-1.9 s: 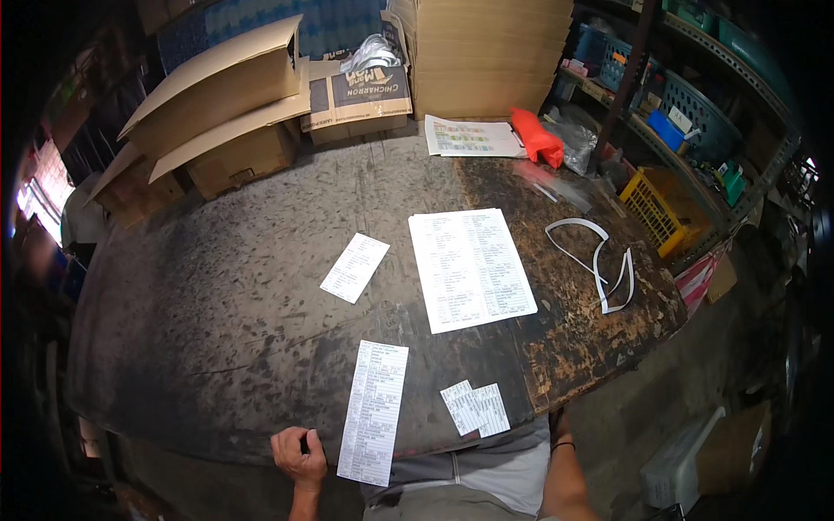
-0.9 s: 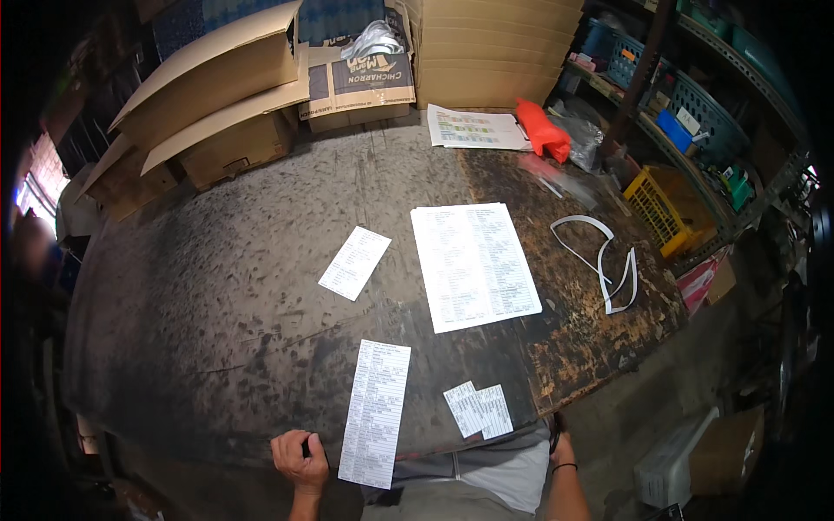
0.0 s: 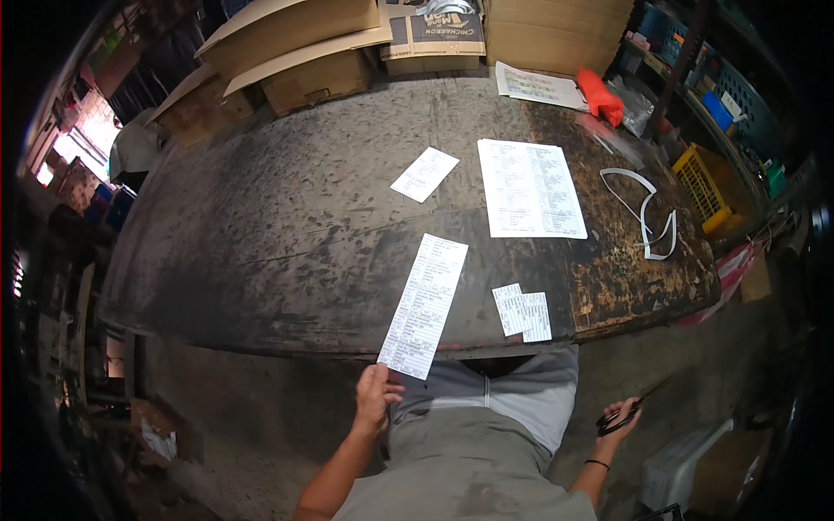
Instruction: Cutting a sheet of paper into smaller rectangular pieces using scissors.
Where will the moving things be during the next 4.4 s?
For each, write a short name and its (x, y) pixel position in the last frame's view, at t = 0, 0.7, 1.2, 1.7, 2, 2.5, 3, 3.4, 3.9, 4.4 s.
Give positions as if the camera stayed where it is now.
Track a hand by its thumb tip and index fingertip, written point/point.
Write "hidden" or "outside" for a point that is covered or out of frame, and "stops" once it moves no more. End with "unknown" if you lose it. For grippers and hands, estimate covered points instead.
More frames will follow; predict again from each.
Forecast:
long printed paper strip: (425, 306) (391, 346) (397, 336) (399, 340) (406, 342) (415, 319) (416, 314) (426, 317) stops
black scissors: (628, 409) (487, 376) (482, 370) (487, 377) (492, 380) (497, 386) (496, 387) (491, 373) stops
left hand: (382, 365)/(390, 367) (340, 376)/(349, 360) (299, 382)/(345, 362) (422, 347)/(440, 360) (440, 349)/(453, 353) (449, 330)/(457, 331) (445, 322)/(455, 325) (459, 330)/(465, 334) stops
right hand: (629, 397)/(631, 396) (482, 400)/(481, 378) (476, 386)/(475, 375) (481, 394)/(483, 381) (487, 402)/(489, 385) (489, 413)/(494, 386) (488, 413)/(492, 387) (482, 397)/(487, 373) stops

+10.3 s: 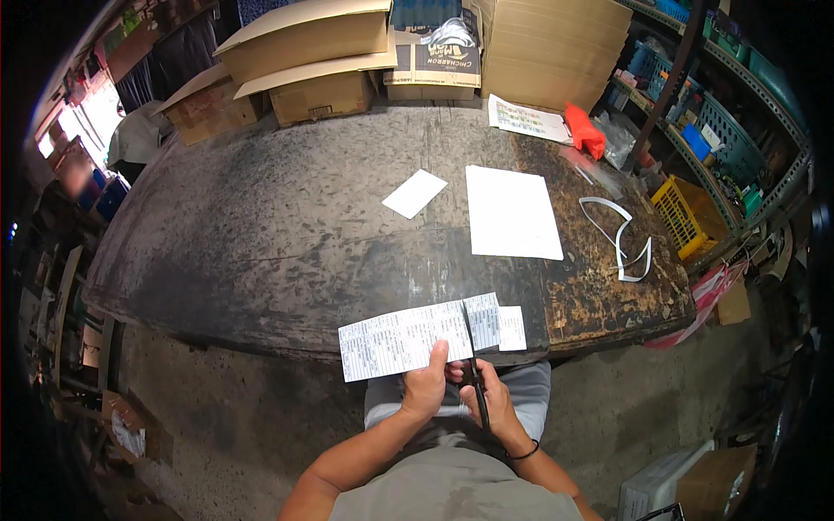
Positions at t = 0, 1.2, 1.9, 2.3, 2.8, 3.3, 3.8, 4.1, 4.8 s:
long printed paper strip: (418, 336) (405, 334) (408, 346) (416, 335) (397, 305) (405, 302) (409, 305) stops
black scissors: (474, 365) (470, 354) (501, 330) (512, 322) (486, 365) (477, 371) (467, 367) stops
small printed paper slip: hidden (473, 310) (489, 315) stops
left hand: (443, 343)/(449, 344) (438, 333)/(448, 341) (448, 350)/(453, 343) (433, 341)/(440, 336) (415, 310)/(422, 309) (424, 308)/(429, 307) (429, 311)/(435, 310) stops
right hand: (459, 387)/(471, 365) (458, 374)/(465, 355) (470, 362)/(484, 328) (484, 351)/(497, 318) (484, 392)/(477, 366) (477, 395)/(469, 371) (456, 390)/(463, 365) stops

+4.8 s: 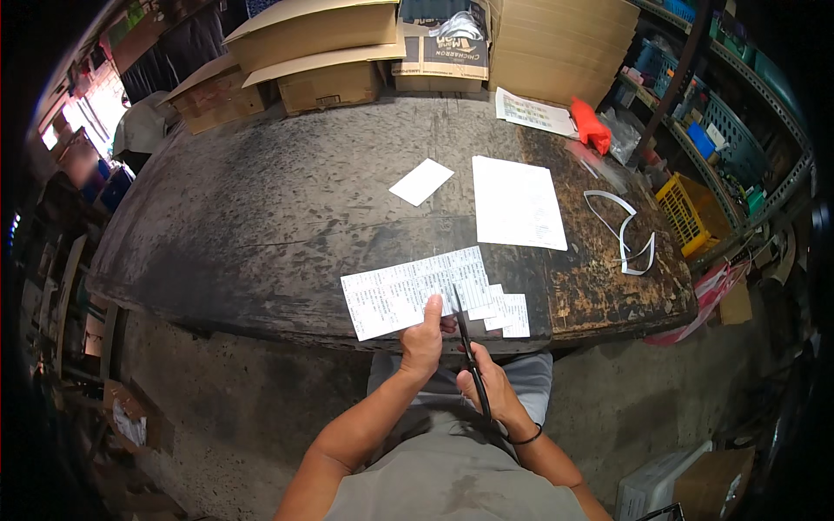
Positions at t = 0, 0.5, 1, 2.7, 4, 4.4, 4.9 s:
long printed paper strip: (416, 292) (417, 291) (417, 293) (421, 293) (426, 304) (426, 306) (431, 314)
left hand: (436, 298)/(443, 299) (435, 296)/(444, 300) (436, 297)/(443, 299) (439, 298)/(448, 300) (446, 312)/(454, 313) (446, 312)/(454, 317) (454, 322)/(456, 324)

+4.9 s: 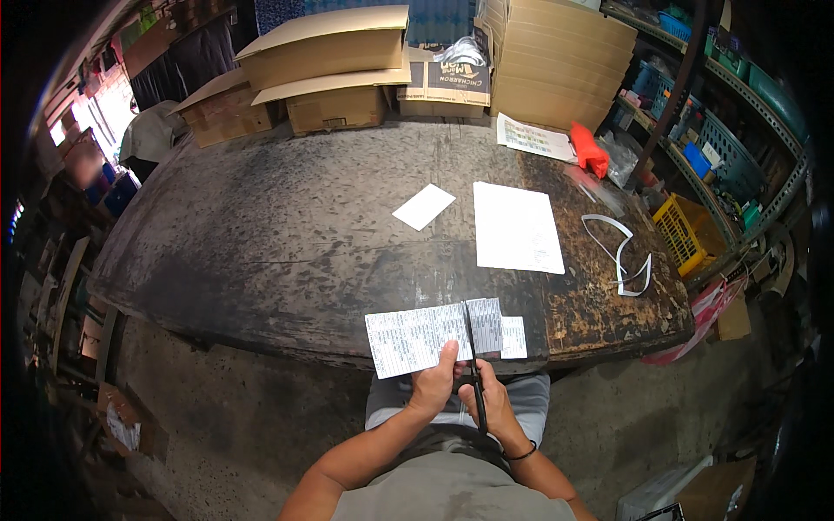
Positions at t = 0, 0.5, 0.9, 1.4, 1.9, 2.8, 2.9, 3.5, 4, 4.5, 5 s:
long printed paper strip: (431, 336) (433, 337) (421, 337) (411, 336) (432, 344) (437, 304) stops
black scissors: (474, 365) (473, 365) (470, 363) (467, 355) (503, 333) (477, 373) stops
small printed paper slip: hidden hidden (478, 318) (458, 303) (458, 303) hidden hidden hidden hidden hidden hidden
left hand: (454, 343)/(456, 346) (451, 341)/(456, 347) (449, 341)/(454, 342) (441, 339)/(445, 344) (444, 353)/(451, 348) (438, 316)/(441, 308) (440, 317)/(444, 309) (441, 315)/(446, 312) stops
right hand: (459, 387)/(471, 362) (458, 386)/(470, 362) (454, 379)/(466, 359) (456, 375)/(463, 356) (480, 361)/(489, 335) (468, 399)/(473, 373) (468, 397)/(472, 371) (462, 391)/(473, 365) stops

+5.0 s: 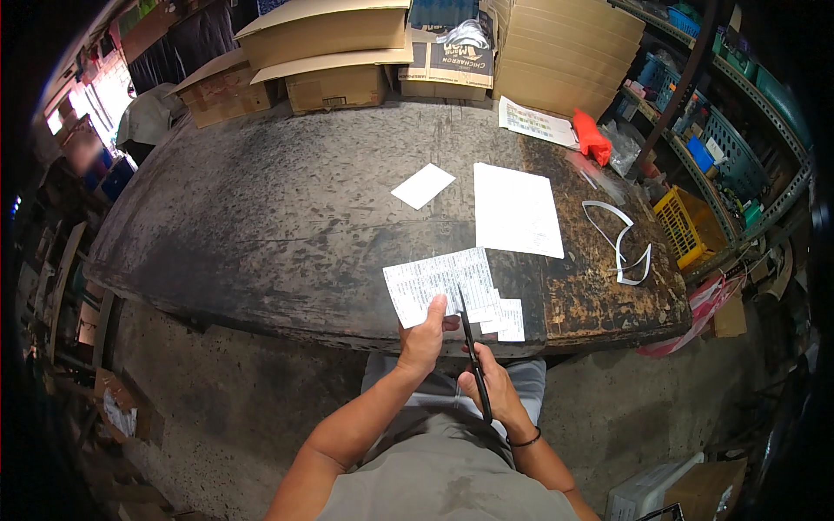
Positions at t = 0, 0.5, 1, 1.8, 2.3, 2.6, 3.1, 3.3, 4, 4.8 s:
long printed paper strip: (439, 287) (440, 287) (441, 288) (444, 293) (445, 292) (445, 293) (447, 302) (447, 305) (445, 306) (438, 308)
left hand: (440, 295)/(446, 295) (442, 297)/(448, 294) (442, 298)/(448, 295) (444, 303)/(451, 305) (445, 304)/(452, 307) (446, 305)/(451, 308) (448, 313)/(453, 313) stops

